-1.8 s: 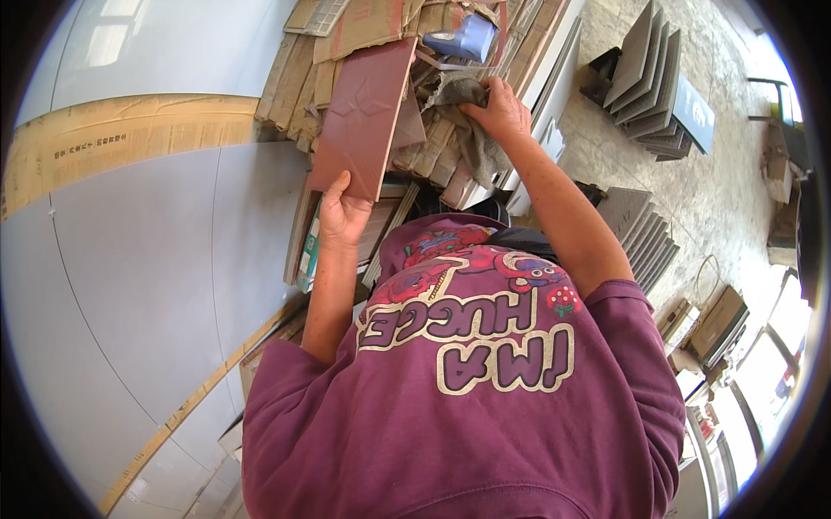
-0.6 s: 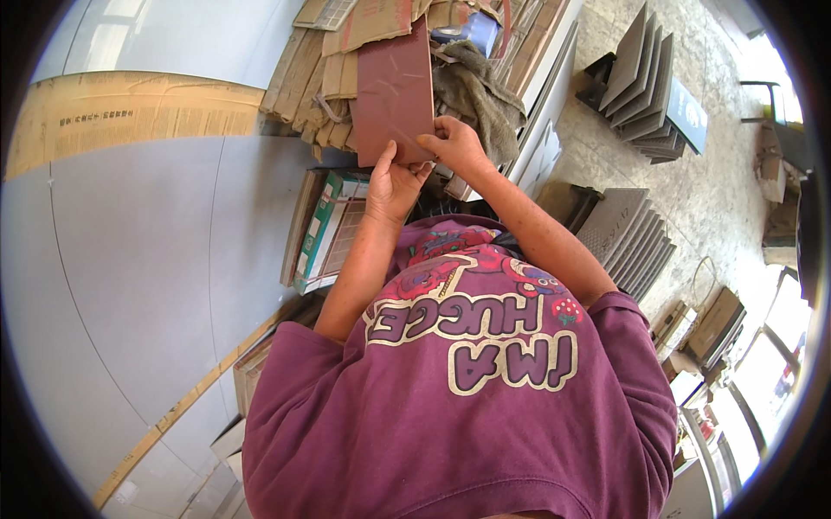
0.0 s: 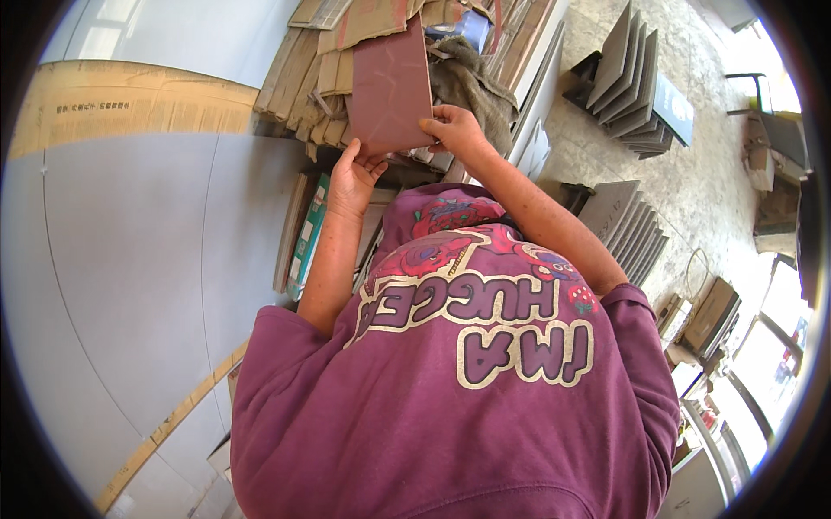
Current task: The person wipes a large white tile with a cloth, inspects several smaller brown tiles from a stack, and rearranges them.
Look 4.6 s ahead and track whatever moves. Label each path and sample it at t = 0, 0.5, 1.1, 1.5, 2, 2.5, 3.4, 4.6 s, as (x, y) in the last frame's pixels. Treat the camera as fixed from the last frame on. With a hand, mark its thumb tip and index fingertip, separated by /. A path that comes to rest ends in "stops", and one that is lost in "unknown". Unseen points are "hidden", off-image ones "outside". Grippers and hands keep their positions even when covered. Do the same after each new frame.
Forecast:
brown embossed tile: (391, 90) (380, 86) (355, 63) (352, 51) (343, 47) (345, 50) (353, 37) (353, 52)
left hand: (354, 142)/(366, 140) (362, 138)/(372, 136) (351, 127)/(363, 123) (354, 124)/(365, 123) (351, 116)/(362, 114) (352, 116)/(362, 114) (333, 61)/(337, 70) outside
right hand: (422, 122)/(422, 120) (426, 123)/(427, 122) (416, 115)/(418, 116) (416, 114)/(420, 113) (414, 109)/(416, 105) (413, 115)/(412, 107) (420, 114)/(421, 109) (434, 105)/(437, 98)

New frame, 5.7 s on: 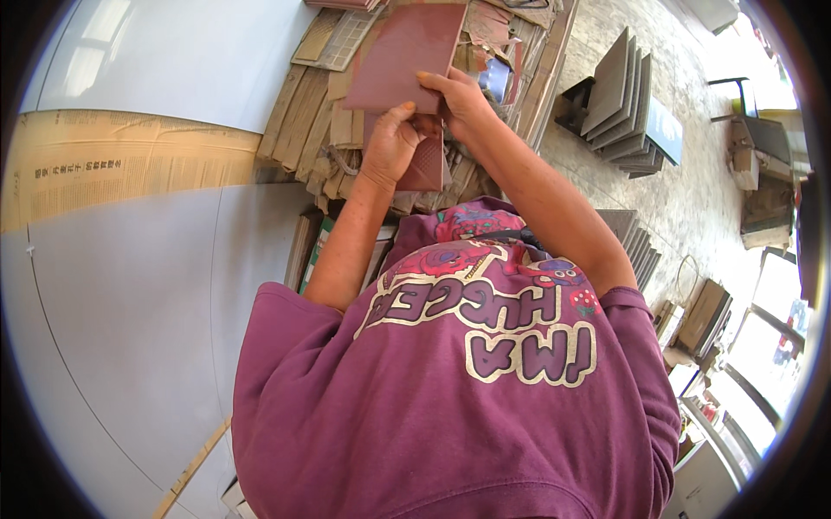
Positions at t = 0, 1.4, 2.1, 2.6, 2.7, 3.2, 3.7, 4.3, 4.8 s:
brown embossed tile: (408, 57) (498, 131) (435, 131) (414, 133) (413, 132) (410, 134) (406, 132) stops
left hand: (409, 105)/(424, 99) (385, 72)/(388, 54) (380, 88)/(370, 64) (389, 155)/(366, 125) (410, 171)/(376, 130) (402, 182)/(370, 146) (391, 176)/(361, 144) stops
right hand: (423, 73)/(419, 71) (524, 166)/(514, 151) (458, 152)/(447, 140) (440, 159)/(437, 145) (440, 157)/(440, 142) (444, 162)/(443, 141) (444, 162)/(447, 127) stops

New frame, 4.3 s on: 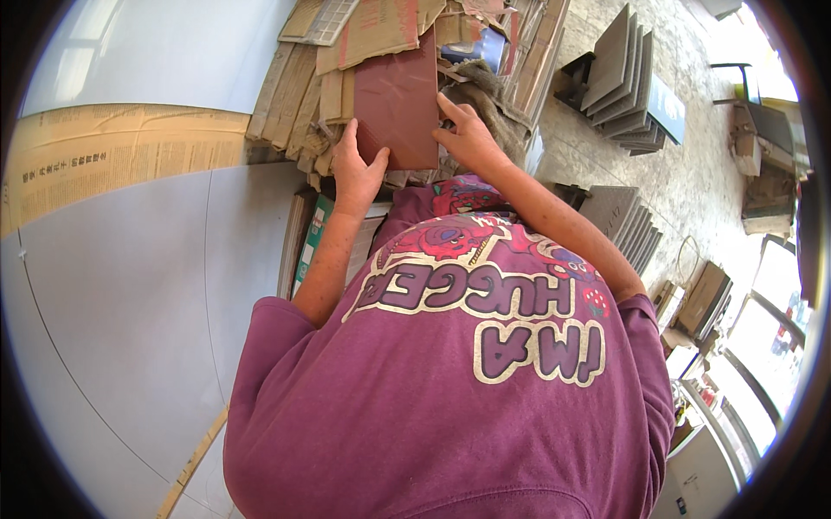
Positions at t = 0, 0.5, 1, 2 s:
left hand: (384, 151)/(354, 121) (381, 148)/(352, 119) (360, 142)/(348, 116) (363, 135)/(349, 118)
right hand: (437, 133)/(443, 96) (436, 129)/(441, 94) (426, 141)/(442, 92) (432, 157)/(445, 85)

